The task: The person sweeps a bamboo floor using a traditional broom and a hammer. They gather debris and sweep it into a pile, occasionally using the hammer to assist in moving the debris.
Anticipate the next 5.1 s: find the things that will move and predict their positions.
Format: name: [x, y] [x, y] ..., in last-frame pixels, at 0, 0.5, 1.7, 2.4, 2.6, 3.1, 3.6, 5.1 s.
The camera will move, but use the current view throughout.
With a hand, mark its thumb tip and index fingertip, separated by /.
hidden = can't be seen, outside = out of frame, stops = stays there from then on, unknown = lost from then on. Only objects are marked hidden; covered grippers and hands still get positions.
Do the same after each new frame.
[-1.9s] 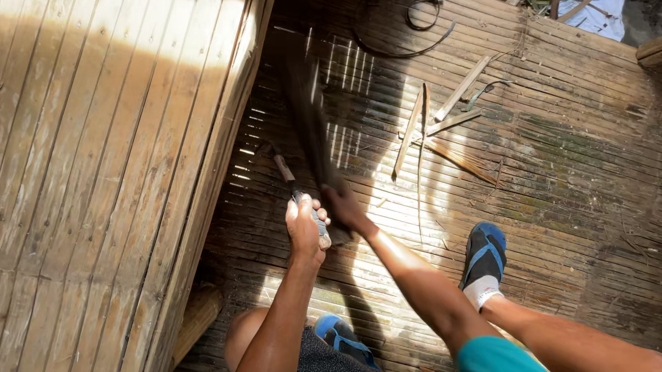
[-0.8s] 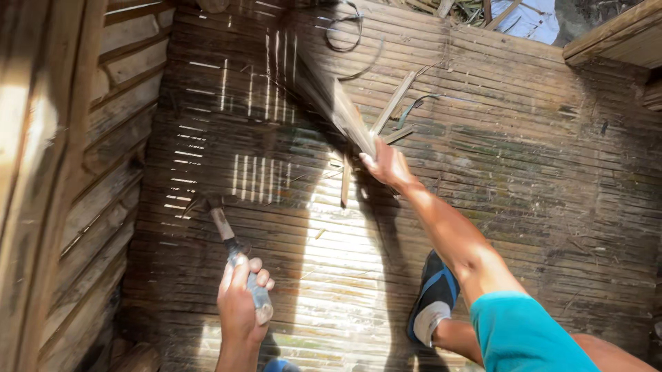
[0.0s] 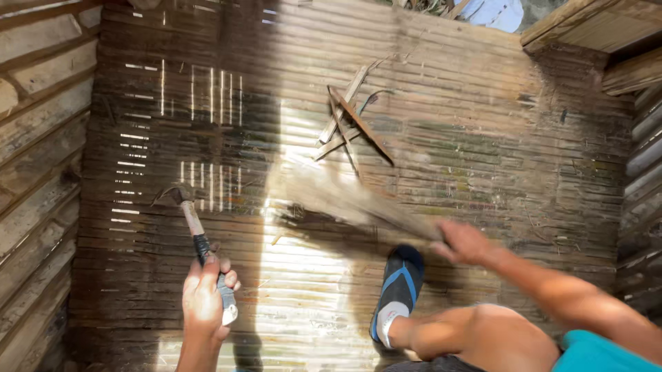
claw hammer: [194, 222] [190, 236] [288, 231] [359, 306] [364, 309] [386, 326] [392, 327] outside
stick broom: [367, 209] [373, 144] [421, 199] outside outside outside outside outside
brown pointed bamboo strip: [362, 125] [348, 93] hidden hidden hidden hidden hidden hidden
long thin bamboo sliver: [346, 143] [333, 104] hidden hidden hidden hidden hidden hidden
left hand: [214, 257]/[219, 246] [209, 267]/[214, 257] [270, 271]/[271, 259] [329, 313]/[324, 309] [333, 313]/[328, 309] [354, 327]/[348, 322] [359, 330]/[354, 324] outside
right hand: [432, 247]/[434, 224] [431, 171]/[433, 149] [443, 266]/[460, 248] outside outside outside outside outside

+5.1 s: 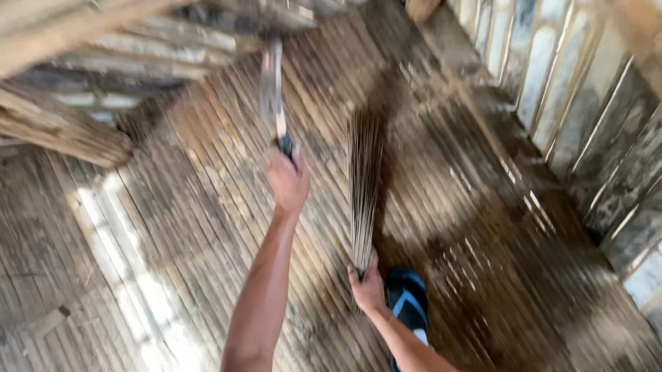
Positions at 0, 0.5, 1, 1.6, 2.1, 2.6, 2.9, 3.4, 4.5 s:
claw hammer: [279, 112] [296, 138] [233, 205] [202, 286] [198, 274] [203, 244] [205, 245] [199, 252] [214, 200]
stick broom: [364, 191] [396, 162] [267, 226] [254, 172] [235, 173] [230, 144] [242, 157] [240, 171] [344, 196]
left hand: [296, 149]/[283, 138] [302, 160]/[287, 153] [256, 235]/[250, 240] [241, 311]/[241, 314] [230, 301]/[227, 305] [227, 268]/[229, 273] [228, 272]/[232, 279] [222, 270]/[227, 275] [225, 208]/[214, 206]
right hand: [350, 264]/[374, 242] [371, 236]/[397, 211] [291, 271]/[290, 229] [281, 221]/[279, 183] [269, 217]/[272, 182] [282, 197]/[275, 155] [291, 199]/[279, 156] [281, 231]/[281, 186] [339, 272]/[365, 245]

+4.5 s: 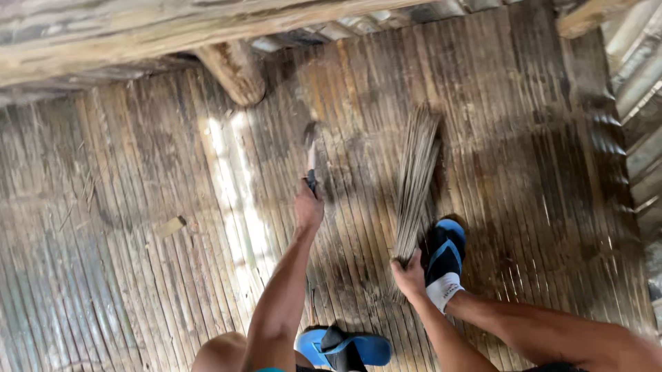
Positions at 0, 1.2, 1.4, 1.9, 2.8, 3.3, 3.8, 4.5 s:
claw hammer: [311, 159] [252, 179] [233, 187] [233, 188] [198, 205] [214, 194] [224, 200] [276, 160]
stick broom: [415, 186] [286, 244] [321, 208] [310, 152] [276, 175] [387, 193] [345, 193] [423, 201]
left hand: [320, 169]/[308, 164] [268, 212]/[263, 213] [253, 218]/[248, 217] [257, 220]/[257, 220] [235, 234]/[236, 233] [242, 226]/[243, 228] [251, 225]/[240, 216] [283, 175]/[274, 172]
right hand: [391, 252]/[419, 235] [296, 300]/[309, 263] [328, 282]/[352, 255] [321, 214]/[338, 179] [294, 248]/[309, 212] [361, 251]/[394, 230] [345, 274]/[353, 260] [393, 255]/[411, 242]

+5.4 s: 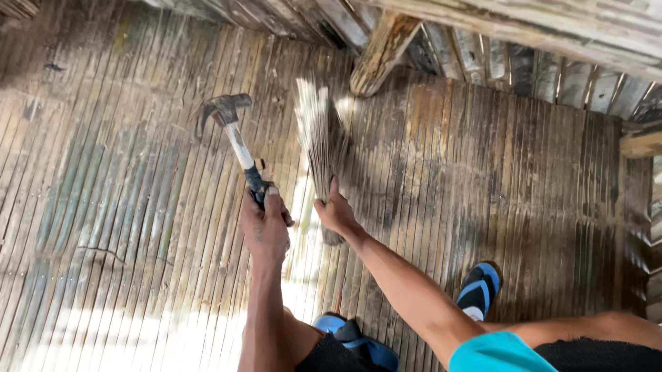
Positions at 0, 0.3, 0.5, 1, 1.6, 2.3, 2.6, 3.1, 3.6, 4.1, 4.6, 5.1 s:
claw hammer: [240, 148] [246, 147] [252, 144] [257, 142] [262, 142] [229, 145] [244, 167] [316, 255] [365, 283] [393, 347] outside [393, 329]
stick broom: [322, 155] [305, 130] [304, 146] [386, 178] [323, 218] [376, 177] [367, 109] [390, 197] [358, 211] [304, 147] [470, 253] [394, 238]
left hand: [272, 190]/[275, 189] [281, 187]/[284, 189] [281, 184]/[283, 187] [282, 178]/[286, 187] [287, 177]/[291, 183] [263, 178]/[262, 185] [282, 197]/[280, 205] [365, 273]/[367, 285] [404, 275]/[398, 282] [422, 332]/[423, 338] outside [419, 315]/[416, 319]
right hand: [316, 198]/[341, 173] [300, 173]/[320, 148] [308, 195]/[322, 169] [372, 246]/[392, 232] [312, 280]/[324, 259] [449, 175]/[434, 150] [451, 107]/[437, 80] [415, 150]/[394, 145] [402, 163]/[385, 154] [353, 124]/[345, 108] [460, 188]/[436, 188] [422, 184]/[403, 177]

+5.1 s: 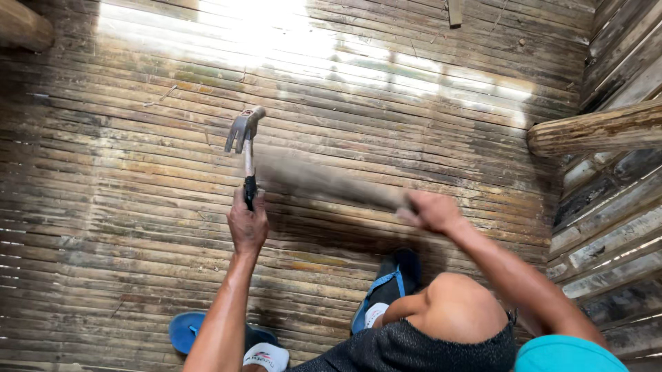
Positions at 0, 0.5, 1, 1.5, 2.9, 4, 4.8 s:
claw hammer: [248, 159] [219, 143] [124, 167] [64, 209] [166, 329] [148, 288] [126, 212]
stick broom: [336, 186] [376, 104] [344, 153] [312, 134] [305, 136] [236, 154] [278, 147]
left hand: [262, 188]/[255, 190] [238, 176]/[233, 176] [164, 201]/[156, 203] [90, 261]/[74, 260] [195, 340]/[200, 339] [175, 300]/[171, 297] [161, 229]/[155, 230]
right hand: [398, 213]/[403, 196] [427, 163]/[439, 153] [407, 200]/[414, 184] [376, 176]/[385, 160] [370, 102]/[354, 72] [304, 200]/[315, 186] [312, 198]/[318, 194]

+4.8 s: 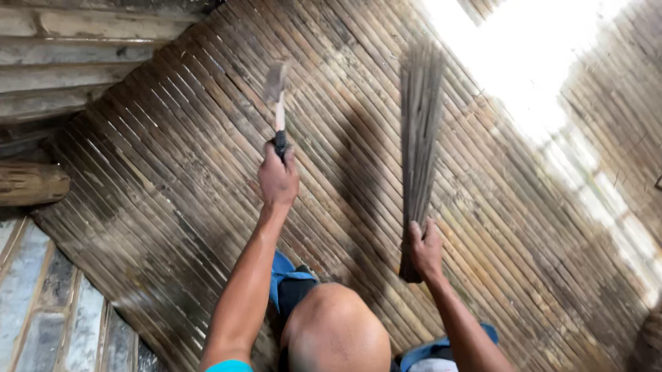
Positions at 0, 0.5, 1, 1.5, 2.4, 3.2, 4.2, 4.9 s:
claw hammer: [279, 116] [229, 158] [222, 199] [217, 203] [249, 126] [366, 137] [263, 146] [193, 101]
stick broom: [419, 160] [288, 125] [367, 121] [315, 94] [503, 164] [456, 142] [393, 220] [476, 124]
left hand: [292, 150]/[282, 146] [267, 178]/[262, 178] [245, 222]/[239, 216] [241, 228]/[237, 224] [266, 166]/[258, 148] [360, 154]/[352, 150] [281, 182]/[279, 172] [236, 147]/[231, 121]
right hand: [413, 221]/[416, 221] [324, 217]/[340, 183] [379, 195]/[400, 170] [336, 152]/[345, 139] [499, 234]/[524, 211] [447, 230]/[460, 232] [453, 283]/[466, 275] [463, 172]/[466, 184]

